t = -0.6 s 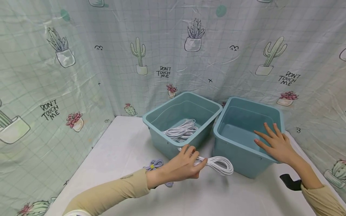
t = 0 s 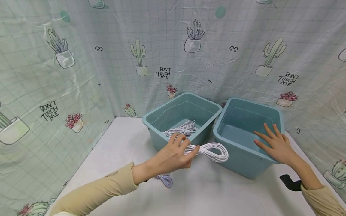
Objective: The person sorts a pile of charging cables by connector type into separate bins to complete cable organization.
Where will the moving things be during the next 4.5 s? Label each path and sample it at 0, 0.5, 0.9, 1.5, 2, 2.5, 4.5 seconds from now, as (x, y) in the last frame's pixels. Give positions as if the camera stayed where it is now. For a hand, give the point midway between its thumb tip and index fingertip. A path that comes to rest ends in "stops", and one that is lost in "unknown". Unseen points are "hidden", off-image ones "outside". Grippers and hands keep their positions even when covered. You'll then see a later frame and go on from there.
coiled white cable: (202, 150) (192, 136) (187, 125) (183, 109) (181, 105) (183, 105) hidden
left hand: (193, 153) (184, 139) (178, 126) (177, 110) (177, 106) (179, 106) (160, 150)

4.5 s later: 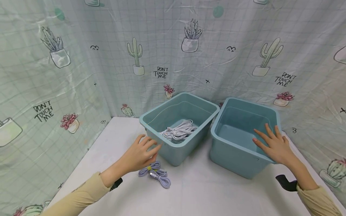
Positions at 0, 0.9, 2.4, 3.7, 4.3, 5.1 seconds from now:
purple cable with white tie: (160, 179) (160, 179) (160, 181) (156, 161) (176, 140) (211, 120)
left hand: (157, 150) (151, 175) (150, 176) (145, 155) (164, 134) (199, 113)

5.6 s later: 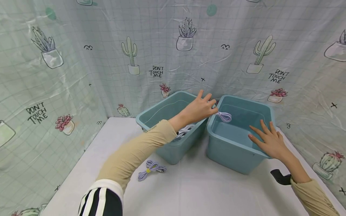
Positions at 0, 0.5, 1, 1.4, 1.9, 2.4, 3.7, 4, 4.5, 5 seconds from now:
purple cable with white tie: (221, 115) (232, 110) (229, 127) hidden hidden hidden hidden hidden hidden hidden
purple cable with yellow tie: (148, 171) (148, 171) (148, 171) (148, 171) (148, 171) (148, 171) (148, 171) (148, 171) (148, 171) (151, 164)
left hand: (212, 110) (224, 105) (235, 101) (231, 106) (217, 109) (195, 117) (149, 155) (145, 166) (146, 171) (152, 169)

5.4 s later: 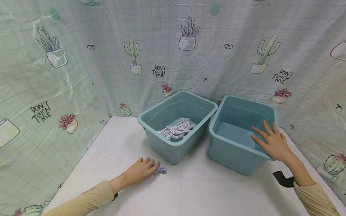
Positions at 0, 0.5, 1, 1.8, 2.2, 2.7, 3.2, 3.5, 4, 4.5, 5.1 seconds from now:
purple cable with yellow tie: (153, 164) (152, 163) (149, 155) (148, 140) (159, 129) (187, 117) (209, 111) (219, 111) (233, 114) (249, 110) (241, 142)
left hand: (154, 168) (153, 165) (146, 158) (147, 143) (159, 132) (188, 117) (206, 111) (215, 111) (229, 113) (245, 107) (246, 105)

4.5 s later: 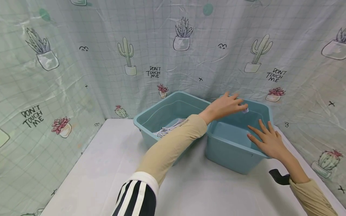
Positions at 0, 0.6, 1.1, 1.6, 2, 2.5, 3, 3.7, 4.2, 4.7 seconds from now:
purple cable with yellow tie: (244, 109) (237, 141) stops
left hand: (240, 106) (241, 105) (220, 110) (203, 118) (192, 125) (177, 134) (160, 146) (149, 160) (152, 166) (155, 170)

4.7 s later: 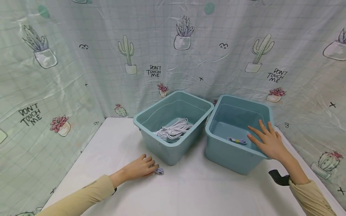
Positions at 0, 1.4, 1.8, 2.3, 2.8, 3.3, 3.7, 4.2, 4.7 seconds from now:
purple cable with yellow tie: (156, 170) (154, 169) (150, 163) (148, 157) (150, 148) (160, 137) (178, 129) (201, 118) (221, 115)
left hand: (154, 170) (150, 170) (145, 165) (142, 158) (145, 149) (157, 138) (175, 129) (197, 118) (216, 113)

